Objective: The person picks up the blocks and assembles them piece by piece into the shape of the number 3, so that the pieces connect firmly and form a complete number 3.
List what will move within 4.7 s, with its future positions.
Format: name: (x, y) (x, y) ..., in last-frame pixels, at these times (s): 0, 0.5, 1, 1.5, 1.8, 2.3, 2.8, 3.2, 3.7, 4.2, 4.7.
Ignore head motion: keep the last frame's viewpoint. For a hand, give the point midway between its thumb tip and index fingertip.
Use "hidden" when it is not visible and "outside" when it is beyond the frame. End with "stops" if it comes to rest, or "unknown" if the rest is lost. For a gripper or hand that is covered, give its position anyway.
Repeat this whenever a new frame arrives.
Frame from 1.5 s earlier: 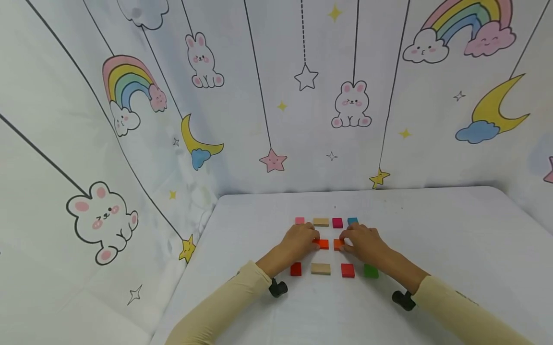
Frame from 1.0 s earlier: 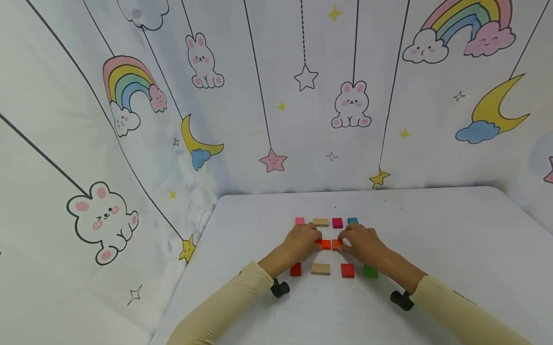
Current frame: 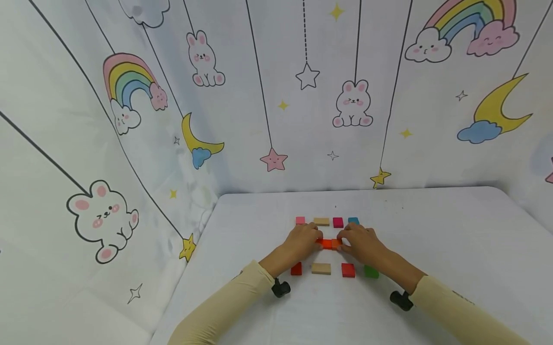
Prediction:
blue block: (353, 220) (353, 220) (353, 220) (353, 222) (353, 222) (353, 222) (354, 223) (355, 225) (353, 229) (350, 232) (345, 235)

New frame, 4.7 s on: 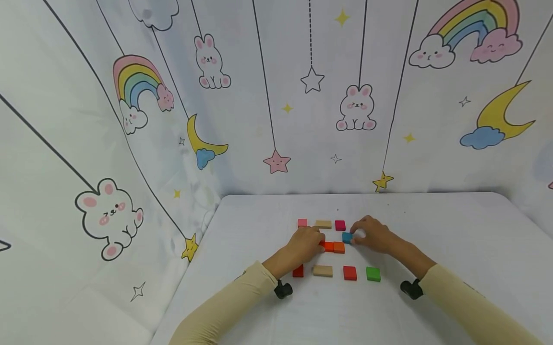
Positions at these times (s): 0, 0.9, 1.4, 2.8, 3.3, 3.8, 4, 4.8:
right hand: (353, 241) (349, 241) (349, 241) (349, 228) stops

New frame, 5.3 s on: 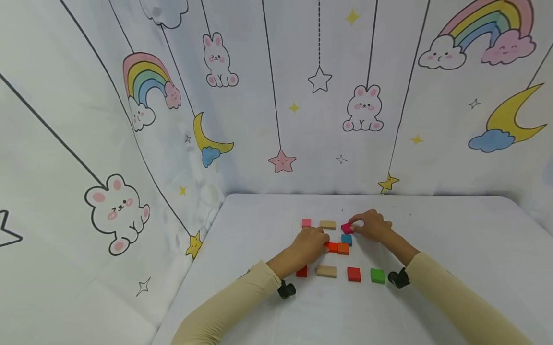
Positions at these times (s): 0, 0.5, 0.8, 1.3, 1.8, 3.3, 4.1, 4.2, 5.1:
right hand: (354, 228) (354, 230) (354, 230) (353, 230) (352, 229) (333, 225) (335, 227) stops

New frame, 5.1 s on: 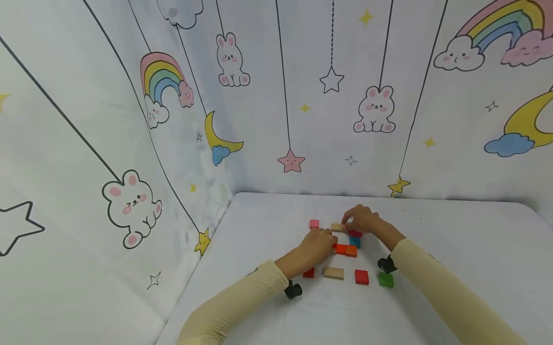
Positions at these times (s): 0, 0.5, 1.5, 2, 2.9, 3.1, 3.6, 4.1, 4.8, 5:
right hand: (347, 229) (348, 229) (333, 225) (320, 224) (319, 226) (319, 226) (323, 226) (326, 227) stops

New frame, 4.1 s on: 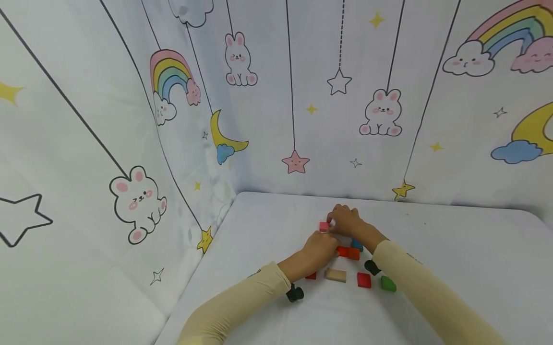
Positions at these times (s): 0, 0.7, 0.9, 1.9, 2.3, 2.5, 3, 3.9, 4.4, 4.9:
right hand: (329, 229) (333, 230) (333, 230) (334, 230) (338, 230) (346, 232) (373, 248) (398, 284) stops

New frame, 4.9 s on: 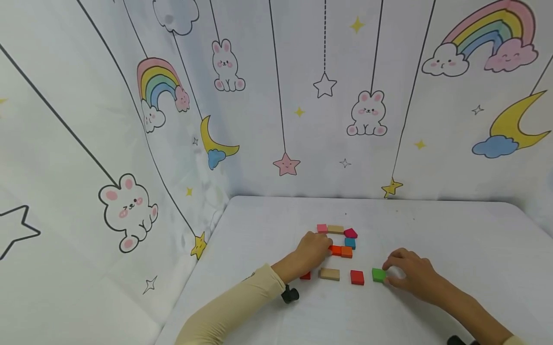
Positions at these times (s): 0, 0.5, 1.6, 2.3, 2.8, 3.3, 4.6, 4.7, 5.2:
green block: (378, 275) (374, 268) (356, 263) stops
right hand: (387, 280) (381, 273) (362, 268) (359, 267) (359, 266) (360, 266) (363, 283) stops

